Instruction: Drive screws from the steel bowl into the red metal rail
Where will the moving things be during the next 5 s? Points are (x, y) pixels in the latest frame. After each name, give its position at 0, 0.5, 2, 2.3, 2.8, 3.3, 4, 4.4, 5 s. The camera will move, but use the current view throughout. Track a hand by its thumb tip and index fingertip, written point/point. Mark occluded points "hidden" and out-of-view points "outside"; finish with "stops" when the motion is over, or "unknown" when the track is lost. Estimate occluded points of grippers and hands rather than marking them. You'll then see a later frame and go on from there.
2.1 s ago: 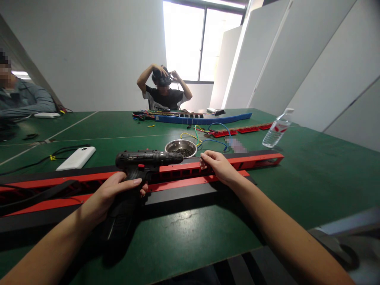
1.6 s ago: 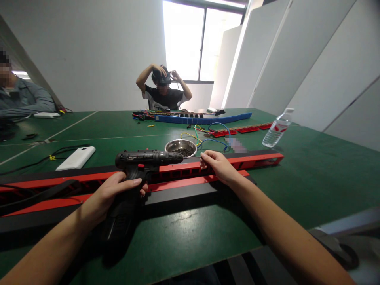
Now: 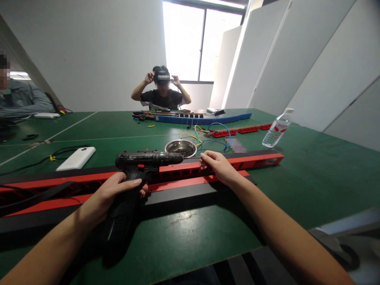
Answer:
black cordless drill: (134, 182) (132, 182) (183, 128) (201, 127) (202, 129) (155, 147) (131, 185) (122, 179) (121, 179)
long red and black metal rail: (154, 195) (154, 195) (150, 198) (150, 198) (149, 199) (153, 198) (166, 193) stops
small dark screw: (201, 158) (200, 157) (208, 183) (208, 185) (208, 186) hidden hidden hidden hidden
left hand: (145, 181)/(146, 181) (144, 183)/(144, 183) (183, 149)/(183, 133) (202, 138)/(188, 119) (198, 144)/(190, 124) (169, 170)/(174, 149) (143, 186)/(140, 199) (136, 174)/(137, 177) (132, 175)/(134, 177)
right hand: (200, 154)/(203, 164) (200, 154)/(203, 164) (199, 197)/(203, 175) (198, 199)/(204, 179) (199, 200)/(204, 178) (219, 195)/(219, 175) (207, 161)/(212, 175) (187, 144)/(192, 147) (180, 159)/(181, 158)

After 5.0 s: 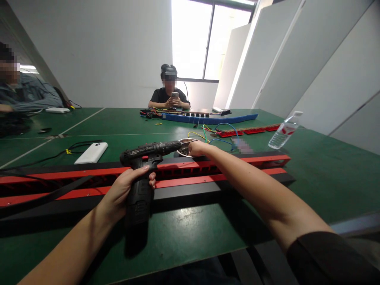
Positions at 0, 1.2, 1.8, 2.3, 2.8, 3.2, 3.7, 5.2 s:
left hand: (150, 170)/(153, 173) (154, 171)/(154, 176) (157, 176)/(157, 177) (156, 176)/(157, 179) (156, 176)/(157, 179) (156, 176)/(156, 180) (157, 177)/(156, 180) (153, 177)/(157, 178)
right hand: (189, 157)/(190, 156) (203, 151)/(205, 153) (207, 151)/(207, 154) (207, 151)/(207, 154) (207, 151)/(208, 156) (207, 149)/(209, 156) (205, 150)/(208, 158) (205, 151)/(208, 159)

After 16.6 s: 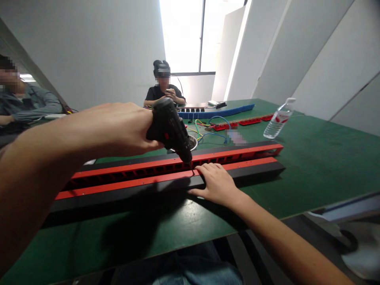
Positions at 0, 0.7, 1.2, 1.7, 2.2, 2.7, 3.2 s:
black cordless drill: (166, 127) (184, 125) (196, 129) (156, 144) (124, 155) (114, 175) (108, 190)
long red and black metal rail: (172, 185) (173, 188) (177, 197) (181, 198) stops
small dark screw: (194, 174) (194, 179) (201, 188) (204, 188) (205, 155) (194, 140) hidden
left hand: (163, 143)/(162, 130) (179, 129)/(171, 112) (189, 136)/(184, 121) unknown
right hand: (189, 193)/(196, 171) (191, 197)/(198, 178) (200, 206)/(205, 184) (207, 192)/(204, 189) (205, 160)/(205, 160) (194, 142)/(195, 146) (218, 200)/(226, 184)

